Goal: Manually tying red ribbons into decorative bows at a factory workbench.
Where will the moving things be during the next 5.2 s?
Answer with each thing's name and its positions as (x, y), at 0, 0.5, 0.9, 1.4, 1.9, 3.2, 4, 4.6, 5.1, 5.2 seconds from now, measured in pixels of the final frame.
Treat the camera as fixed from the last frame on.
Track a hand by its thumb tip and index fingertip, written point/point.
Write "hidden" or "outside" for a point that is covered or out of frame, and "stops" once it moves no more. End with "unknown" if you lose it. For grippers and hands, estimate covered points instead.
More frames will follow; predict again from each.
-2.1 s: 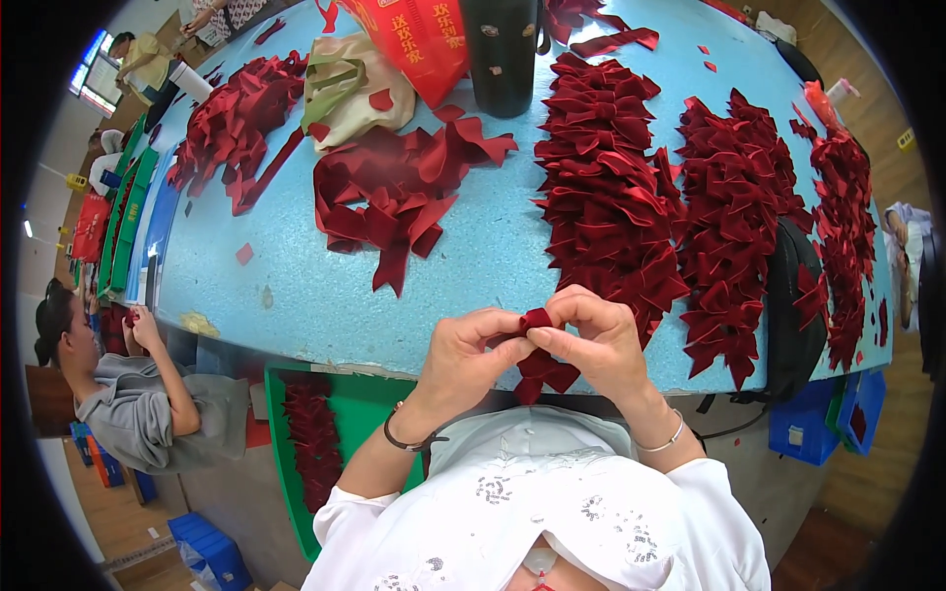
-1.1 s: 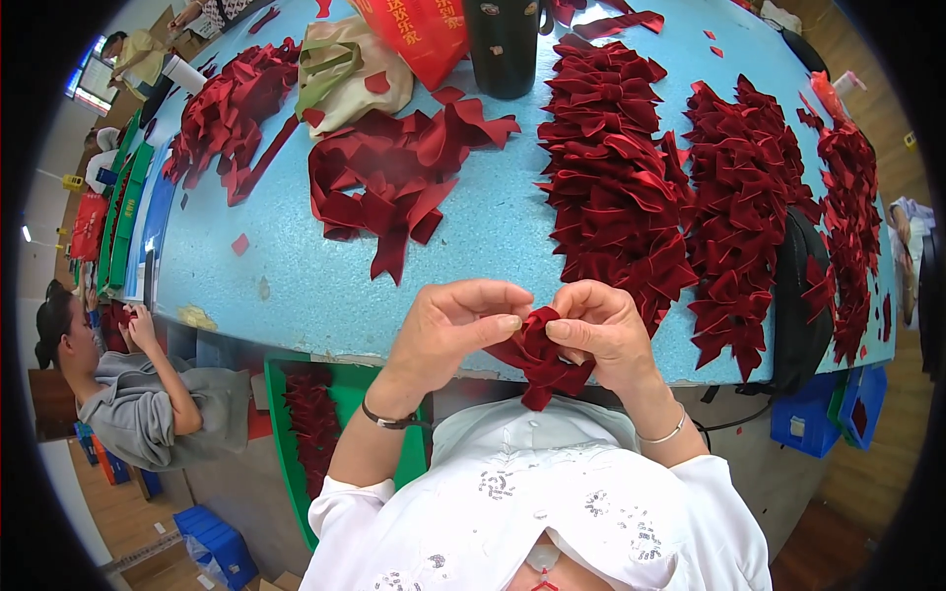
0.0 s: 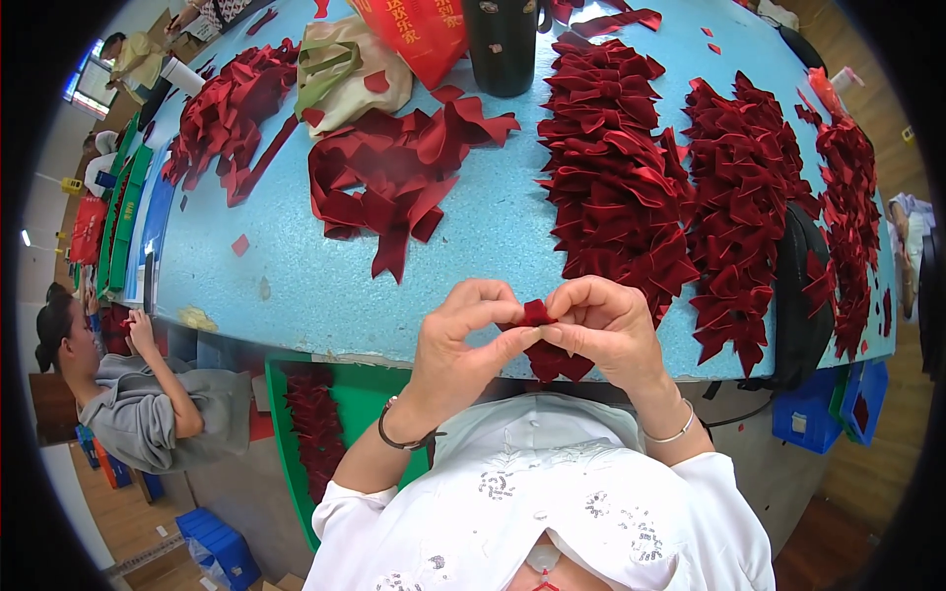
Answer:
dark red velvet ribbon bow: (547, 340) (546, 347) (546, 349) (553, 359) (547, 342) (536, 338) (539, 347) stops
left hand: (528, 334)/(526, 321) (529, 339)/(525, 325) (527, 338)/(524, 330) (531, 354)/(524, 348) (529, 347)/(519, 343) (522, 318)/(516, 309) (528, 318)/(520, 296) (529, 318)/(520, 312) (523, 316)/(517, 315) (524, 308)/(518, 311)
right hand: (549, 333)/(555, 314) (551, 325)/(551, 329) (564, 316)/(561, 314) (566, 333)/(557, 313) (568, 325)/(564, 303) (566, 321)/(562, 307) (554, 329)/(549, 315) (552, 328)/(551, 319) (564, 321)/(555, 311) (578, 308)/(573, 298)

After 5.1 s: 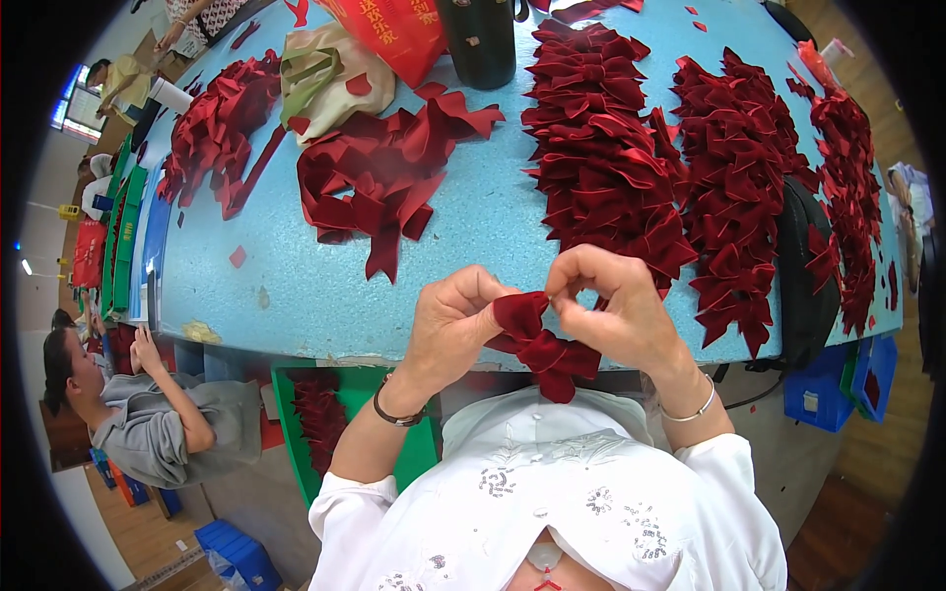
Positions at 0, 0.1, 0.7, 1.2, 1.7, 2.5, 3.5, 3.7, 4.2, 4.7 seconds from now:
dark red velvet ribbon bow: (541, 347) (539, 343) (529, 312) (524, 314) (532, 321) (539, 333) (550, 296) (550, 293) (547, 291) (551, 299)
left hand: (517, 308)/(512, 308) (517, 300)/(512, 303) (519, 299)/(514, 287) (515, 303)/(517, 287) (514, 304)/(515, 292) (528, 306)/(525, 292) (563, 330)/(558, 290) (557, 315)/(559, 297) (546, 307)/(543, 303) (547, 310)/(542, 309)
right hand: (559, 311)/(550, 301) (573, 297)/(567, 287) (552, 320)/(557, 309) (541, 325)/(551, 306) (565, 308)/(573, 286) (540, 311)/(559, 306) (567, 274)/(580, 268) (566, 275)/(580, 271) (577, 267)/(587, 272) (597, 248)/(603, 231)

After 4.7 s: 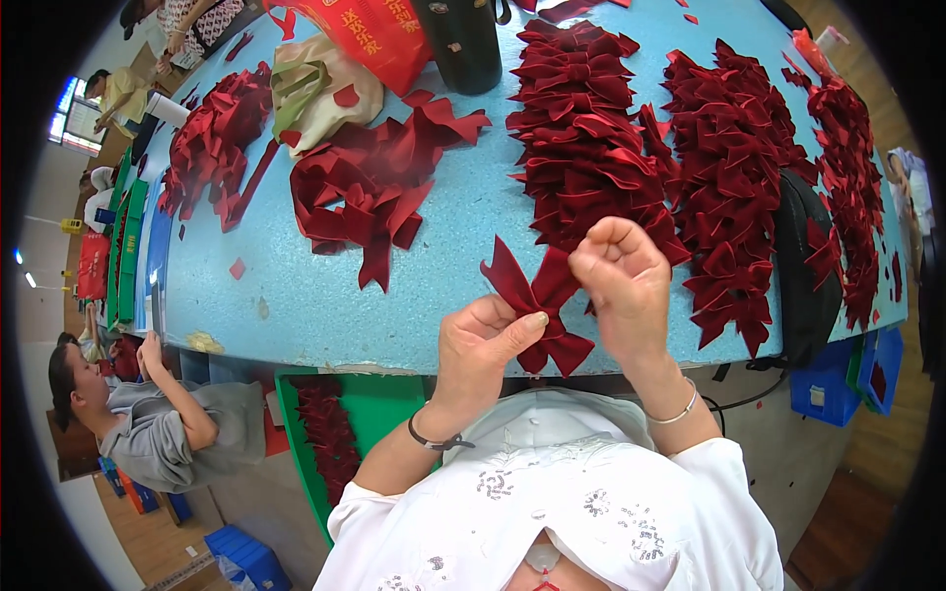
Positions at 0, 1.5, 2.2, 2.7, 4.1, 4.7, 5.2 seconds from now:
dark red velvet ribbon bow: (538, 306) (507, 297) (494, 286) (495, 290) (533, 343) (532, 341) (537, 348)
left hand: (534, 317)/(531, 316) (508, 293)/(518, 280) (504, 277)/(521, 266) (507, 281)/(520, 266) (537, 349)/(542, 341) (530, 332)/(544, 334) (543, 346)/(532, 370)
right hand: (583, 254)/(589, 236) (561, 278)/(553, 274) (541, 304)/(545, 281) (537, 303)/(538, 290) (549, 320)/(543, 306) (550, 307)/(545, 291) (565, 312)/(557, 300)

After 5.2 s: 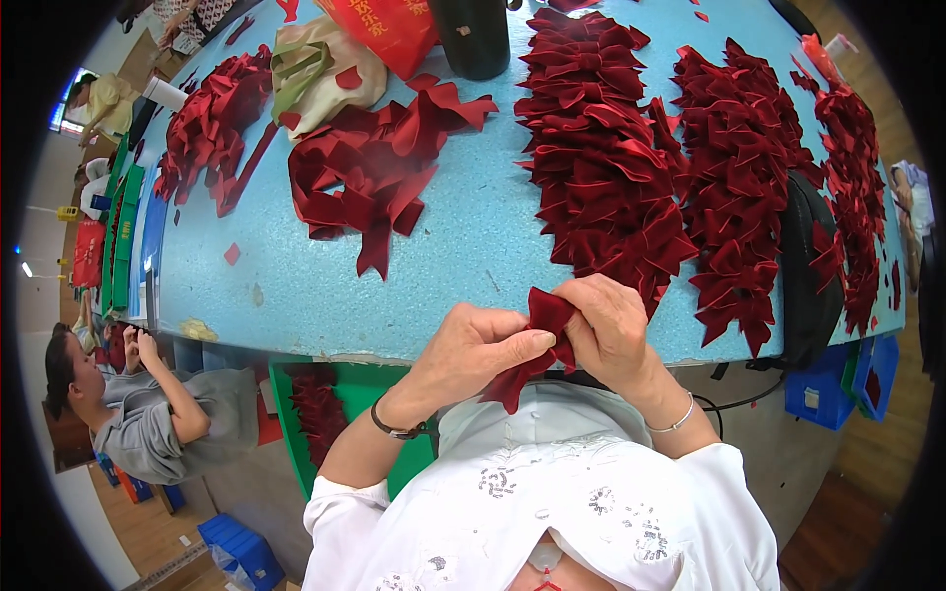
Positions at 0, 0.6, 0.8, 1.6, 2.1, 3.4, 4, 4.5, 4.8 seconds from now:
dark red velvet ribbon bow: (541, 340) (539, 342) (538, 340) (538, 335) (539, 337) (529, 314) (524, 320) (524, 311) (512, 289)
left hand: (547, 338)/(535, 363) (544, 327)/(535, 353) (546, 336)/(517, 362) (543, 329)/(545, 337) (539, 342)/(541, 347) (541, 312)/(535, 326) (523, 329)/(525, 327) (528, 310)/(531, 306) (520, 260)/(520, 287)
right hand: (569, 304)/(562, 291) (562, 296)/(551, 280) (565, 291)/(547, 276) (554, 292)/(544, 279) (551, 287)/(548, 280) (555, 314)/(551, 300) (568, 303)/(573, 279) (554, 300)/(554, 292) (580, 285)/(588, 289)

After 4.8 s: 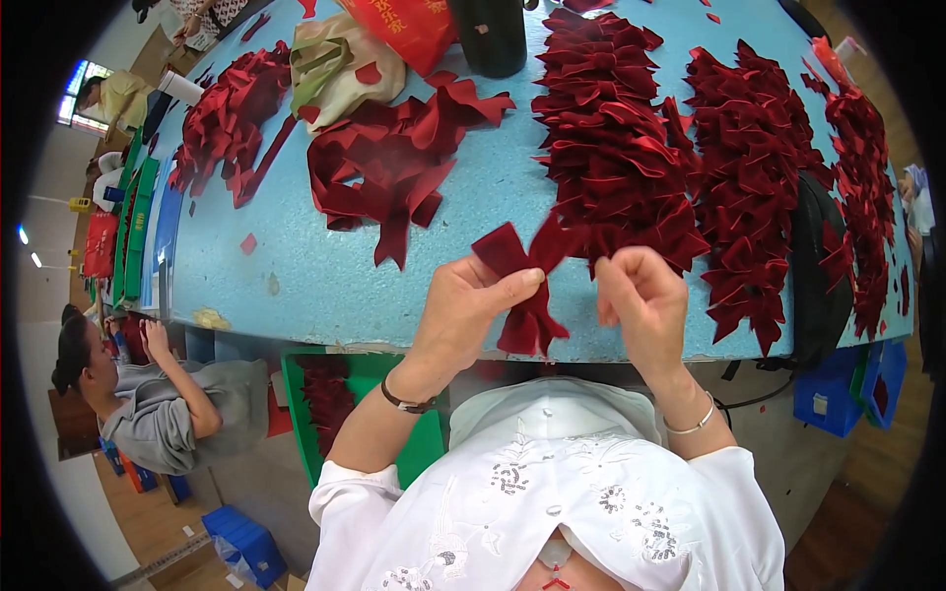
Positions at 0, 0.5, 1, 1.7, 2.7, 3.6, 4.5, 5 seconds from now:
dark red velvet ribbon bow: (526, 281) (528, 251) (524, 247) (532, 257) (543, 276) (565, 269) (553, 271) (549, 275)
left hand: (534, 252)/(534, 279) (532, 236)/(532, 247) (537, 255)/(530, 240) (543, 262)/(536, 243) (536, 308)/(548, 262) (531, 301)/(515, 239) (503, 239)/(495, 215) (498, 248)/(493, 219)
right hand: (593, 278)/(602, 282) (566, 302)/(563, 303) (574, 291)/(566, 294) (551, 311)/(550, 316) (597, 288)/(600, 276) (610, 264)/(610, 256) (608, 270)/(613, 232) (585, 279)/(595, 244)

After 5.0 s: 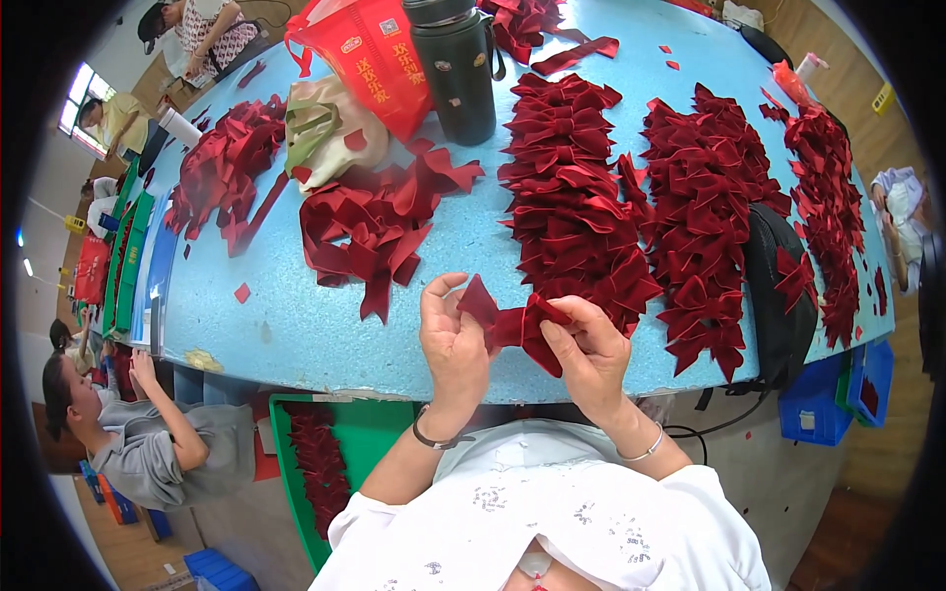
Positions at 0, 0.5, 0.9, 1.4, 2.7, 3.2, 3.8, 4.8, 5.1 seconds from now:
left hand: (471, 304)/(466, 278) (469, 302)/(464, 292) (466, 318)/(462, 292) (469, 327)/(464, 286) (479, 324)/(472, 320) (487, 317)/(480, 312) (475, 322)/(484, 338) (460, 320)/(469, 325) (462, 315)/(472, 313)
right hand: (546, 327)/(554, 296) (554, 336)/(552, 307) (550, 335)/(548, 303) (553, 335)/(548, 308) (542, 317)/(543, 310) (546, 305)/(546, 296) (549, 312)/(537, 319) (536, 297)/(527, 309) (536, 300)/(528, 307)

